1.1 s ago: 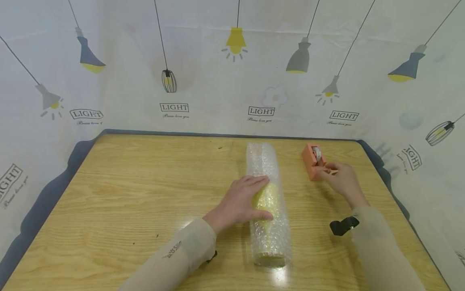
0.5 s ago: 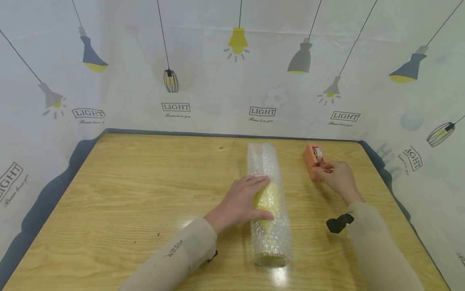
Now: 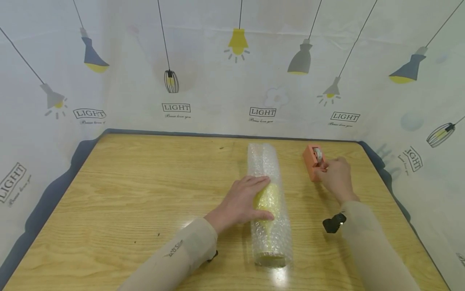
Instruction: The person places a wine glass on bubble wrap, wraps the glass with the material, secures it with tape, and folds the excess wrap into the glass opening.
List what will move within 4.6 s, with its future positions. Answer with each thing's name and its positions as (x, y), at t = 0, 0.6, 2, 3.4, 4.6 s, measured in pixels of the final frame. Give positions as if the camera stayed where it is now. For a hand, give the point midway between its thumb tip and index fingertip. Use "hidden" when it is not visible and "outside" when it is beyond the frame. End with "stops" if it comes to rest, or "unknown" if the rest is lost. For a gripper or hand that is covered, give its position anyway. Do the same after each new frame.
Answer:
piece of clear tape: hidden hidden (324, 167) (323, 175) (324, 176)
right hand: (316, 172) (314, 169) (323, 164) (322, 174) (321, 176)

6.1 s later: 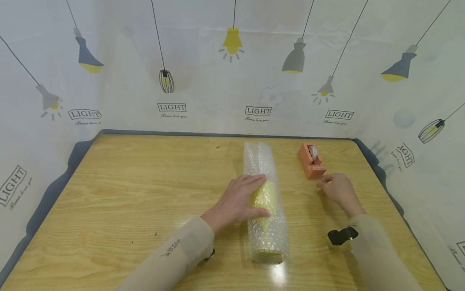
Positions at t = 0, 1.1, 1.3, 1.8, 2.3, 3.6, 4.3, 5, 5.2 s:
piece of clear tape: (318, 184) (289, 182) (283, 185) (273, 188) (266, 193) (258, 195) (261, 194) stops
right hand: (315, 183) (287, 182) (282, 184) (274, 189) (268, 195) (265, 194) (267, 194) stops

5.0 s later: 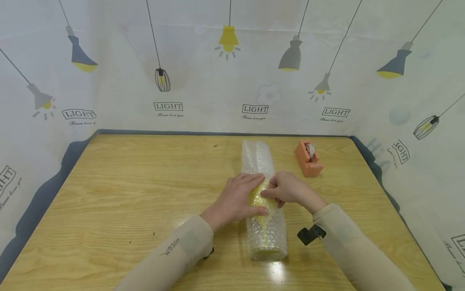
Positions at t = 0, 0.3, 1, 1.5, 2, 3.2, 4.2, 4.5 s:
yellow wine glass in bubble wrap: (262, 199) (262, 199) (262, 199) (262, 199) (262, 199) (260, 192) (257, 167) (258, 161)
right hand: (266, 194) (267, 194) (270, 195) (270, 193) (268, 190) (266, 182) (262, 162) (263, 159)

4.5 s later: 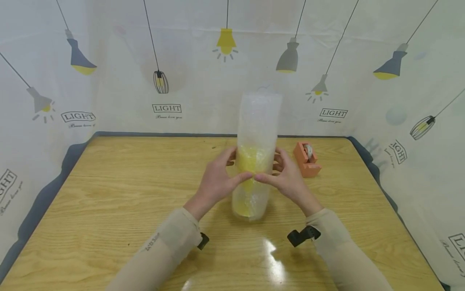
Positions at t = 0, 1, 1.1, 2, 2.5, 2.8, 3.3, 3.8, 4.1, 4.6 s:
yellow wine glass in bubble wrap: (256, 162) (251, 158) (251, 158) (249, 160) (250, 160) (248, 161) (245, 162) (243, 163) stops
left hand: (248, 159) (242, 160) (242, 160) (240, 162) (237, 161) (235, 159) (236, 160) (238, 149) (236, 150) (238, 153)
right hand: (261, 160) (256, 163) (256, 164) (256, 155) (254, 152) (253, 152) (250, 153) (249, 156) (257, 154) (253, 159)

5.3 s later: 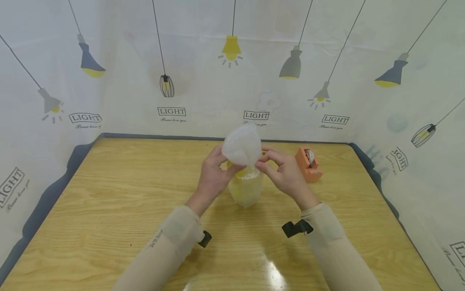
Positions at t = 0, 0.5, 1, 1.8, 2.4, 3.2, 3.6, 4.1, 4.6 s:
yellow wine glass in bubble wrap: (246, 167) (247, 169) (246, 169) (248, 170) (248, 171) (248, 173) stops
left hand: (244, 157) (245, 155) (245, 154) (242, 155) (237, 162) (245, 172) stops
right hand: (257, 164) (260, 165) (256, 159) (256, 158) (255, 159) (256, 159) (260, 152) (258, 155) (255, 157)

